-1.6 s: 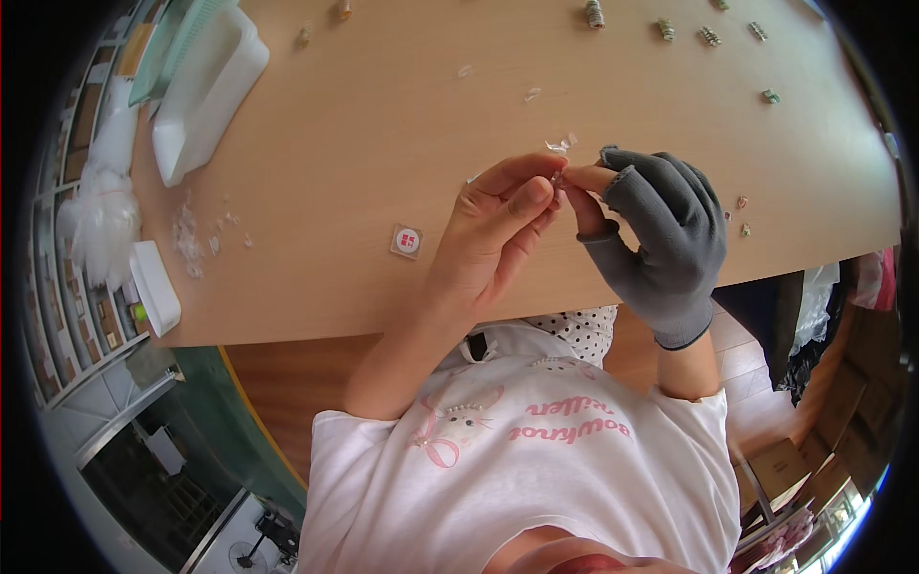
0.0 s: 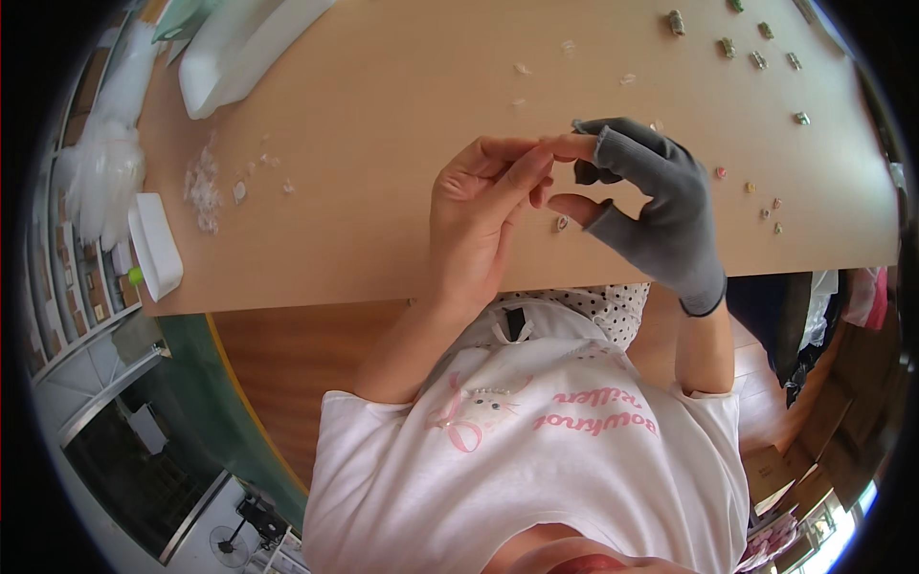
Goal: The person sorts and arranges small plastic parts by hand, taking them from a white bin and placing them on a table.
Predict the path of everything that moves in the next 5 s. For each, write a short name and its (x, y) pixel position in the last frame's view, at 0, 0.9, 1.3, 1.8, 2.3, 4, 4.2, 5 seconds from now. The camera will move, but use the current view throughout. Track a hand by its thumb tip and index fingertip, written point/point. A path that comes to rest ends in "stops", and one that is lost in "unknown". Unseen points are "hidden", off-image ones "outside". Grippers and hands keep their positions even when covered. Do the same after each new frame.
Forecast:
small reddish-orange oval part: (547, 161) (573, 192) (543, 175) (507, 157) (475, 142) (396, 122) (405, 114) (443, 25)
small dark oval part: hidden hidden hidden hidden hidden (573, 156) (618, 80) outside
left hand: (535, 157)/(542, 147) (555, 201)/(562, 176) (533, 118)/(556, 108) (504, 1)/outside (457, 153)/(469, 69) (399, 136)/(398, 118) (408, 123)/(409, 107) (450, 32)/(449, 5)
right hand: (579, 182)/(577, 144) (580, 204)/(562, 175) (552, 127)/(554, 102) (577, 3)/outside (537, 209)/(530, 168) (597, 174)/(596, 155) (644, 98)/(644, 79) (597, 0)/outside

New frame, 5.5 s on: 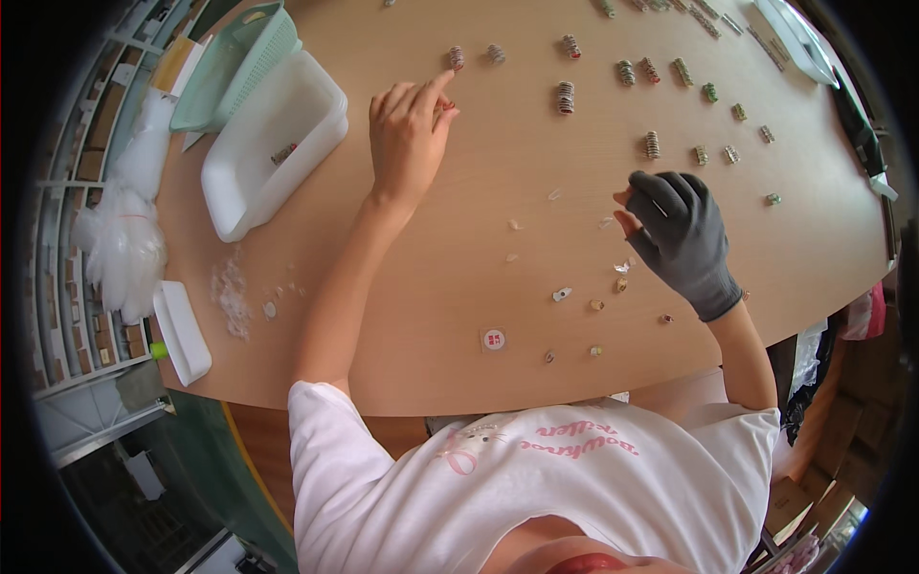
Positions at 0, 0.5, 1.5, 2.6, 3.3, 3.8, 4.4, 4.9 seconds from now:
small pale green part: (595, 350) (595, 350) (571, 362) (567, 322) (590, 338) (617, 316) (770, 177) (741, 119)
left hand: (455, 112)/(459, 77) (474, 94)/(481, 64) (557, 366)/(572, 351) (552, 322)/(564, 305) (576, 337)/(590, 320) (602, 316)/(606, 297) (449, 291)/(457, 274) (397, 285)/(399, 268)
right hand: (627, 217)/(630, 200) (669, 291)/(677, 277) (584, 383)/(584, 364) (576, 335)/(586, 324) (594, 336)/(589, 327) (624, 325)/(636, 308) (774, 183)/(783, 176) (745, 131)/(750, 121)

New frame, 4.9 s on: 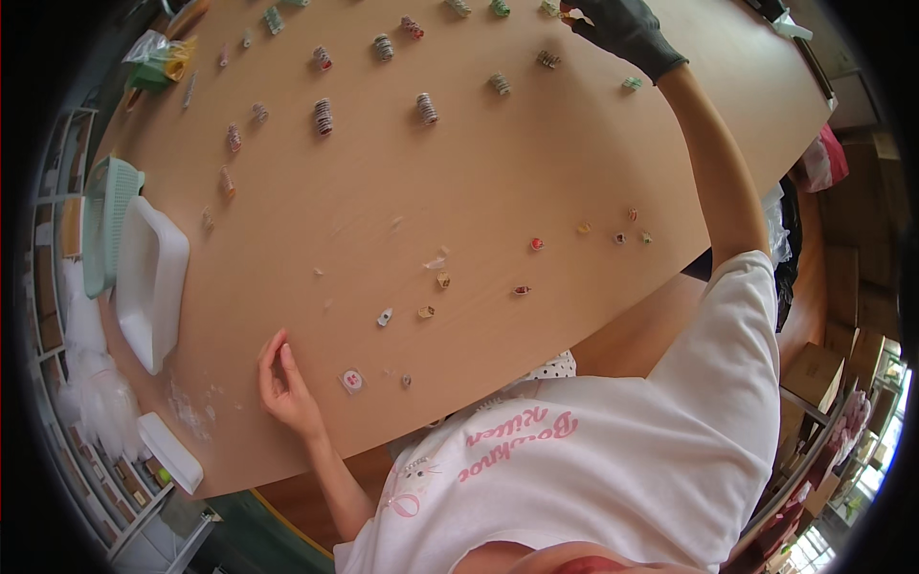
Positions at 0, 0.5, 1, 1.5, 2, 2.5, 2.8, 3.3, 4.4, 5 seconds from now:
small bright red part: (536, 244) (536, 244) (509, 275) (462, 317) (472, 331) (475, 326) (467, 341) (452, 332) (463, 342) (505, 99)
left hand: (281, 350)/(276, 335) (380, 338)/(383, 323) (499, 314)/(488, 272) (465, 315)/(449, 305) (461, 328)/(464, 326) (466, 338)/(465, 315) (463, 354)/(466, 333) (452, 336)/(440, 334) (460, 351)/(457, 342) (305, 361)/(305, 348)
right hand: (573, 24)/(573, 11) (568, 194)/(564, 172) (513, 284)/(529, 262) (489, 324)/(496, 313) (488, 348)/(493, 329) (496, 340)/(494, 322) (498, 302)/(508, 292) (471, 337)/(472, 326) (481, 352)/(476, 347) (515, 112)/(518, 100)

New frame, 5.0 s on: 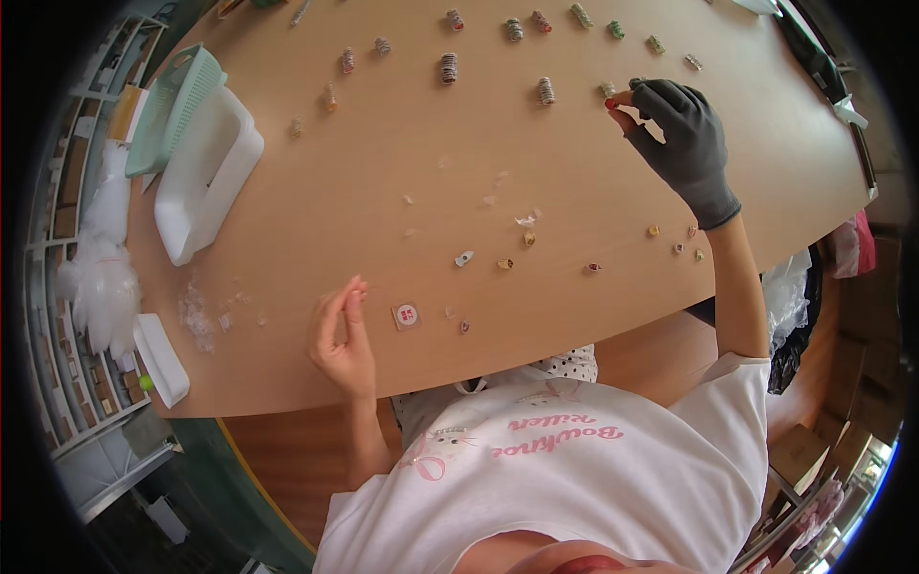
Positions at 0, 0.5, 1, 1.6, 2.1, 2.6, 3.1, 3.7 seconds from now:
small bright red part: (610, 105) (560, 119) (635, 124) (710, 132) (691, 65) hidden hidden hidden
small yellow part: (652, 230) (652, 230) (652, 230) (652, 230) (652, 230) (652, 230) (619, 265) (604, 298)
left hand: (354, 293)/(358, 280) (335, 297)/(336, 287) (338, 301)/(342, 289) (296, 290)/(300, 277) (282, 291)/(287, 281) (317, 282)/(318, 266) (607, 277)/(613, 250) (591, 313)/(598, 276)
right hand: (617, 118)/(624, 108) (571, 129)/(574, 118) (651, 145)/(653, 131) (709, 143)/(716, 139) (701, 74)/(697, 67) (720, 134)/(723, 124) (628, 271)/(638, 255) (612, 314)/(625, 304)

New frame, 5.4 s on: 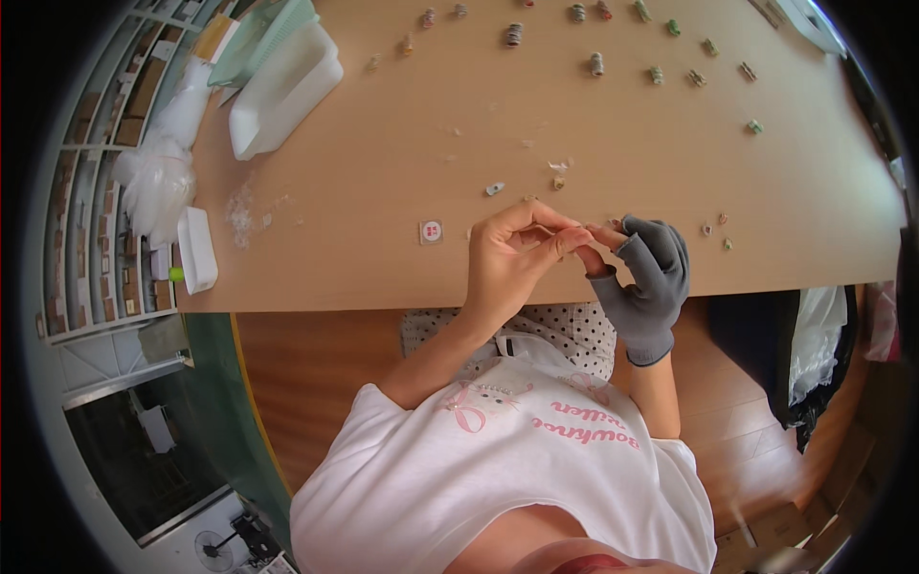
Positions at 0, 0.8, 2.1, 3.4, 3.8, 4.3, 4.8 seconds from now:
small yellow part: (586, 234) (436, 49) hidden hidden hidden hidden hidden
small silver and black part: (486, 253) (486, 253) (486, 242) hidden (443, 223) (468, 236) (487, 253)
left hand: (579, 231)/(577, 229) (459, 257)/(439, 201) (488, 250)/(477, 219) (447, 236)/(453, 219) (446, 229)/(450, 212) (468, 245)/(467, 218) (485, 260)/(477, 236)
right hand: (584, 259)/(595, 229) (448, 48)/(442, 43) (493, 234)/(499, 227) (467, 251)/(473, 239) (530, 237)/(535, 230) (488, 249)/(481, 227) (498, 261)/(490, 248)

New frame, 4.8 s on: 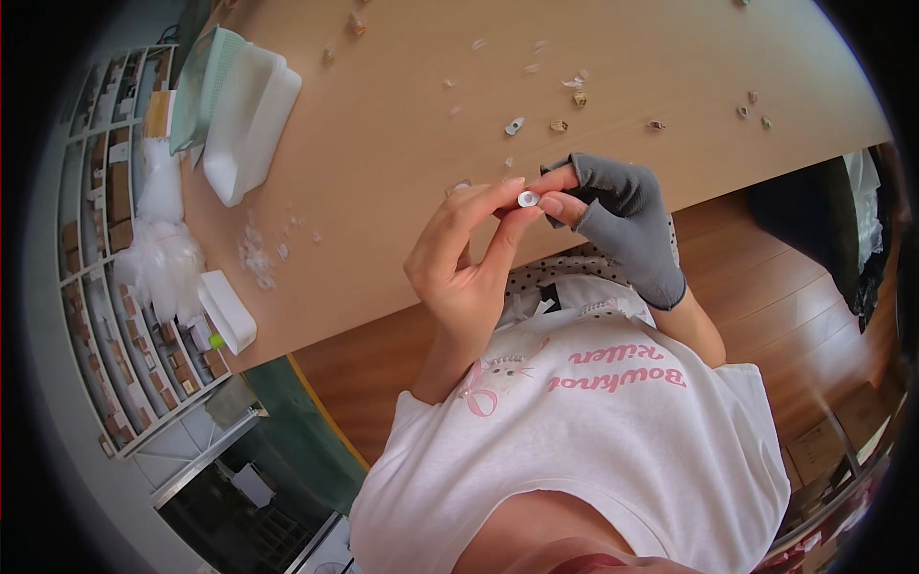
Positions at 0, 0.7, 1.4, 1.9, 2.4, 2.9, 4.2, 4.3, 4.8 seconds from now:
small silver and black part: (528, 198) (542, 197) (548, 120) outside hidden hidden hidden hidden hidden
small gold oval part: (559, 126) (559, 126) (559, 126) (559, 126) (559, 126) (561, 118) (485, 134) (470, 137) (501, 135)
left hand: (528, 207)/(511, 183) (530, 206)/(526, 187) (524, 153)/(523, 123) (506, 164)/(502, 138) (472, 218)/(460, 188) (517, 185)/(508, 149) (503, 140)/(501, 107) (493, 136)/(493, 103) (515, 144)/(522, 121)
right hand: (543, 203)/(528, 193) (551, 213)/(560, 201) (581, 134)/(575, 100) outside (625, 94)/(613, 80) (595, 125)/(585, 118) (578, 107)/(578, 91) (580, 109)/(579, 93) (533, 141)/(537, 126)

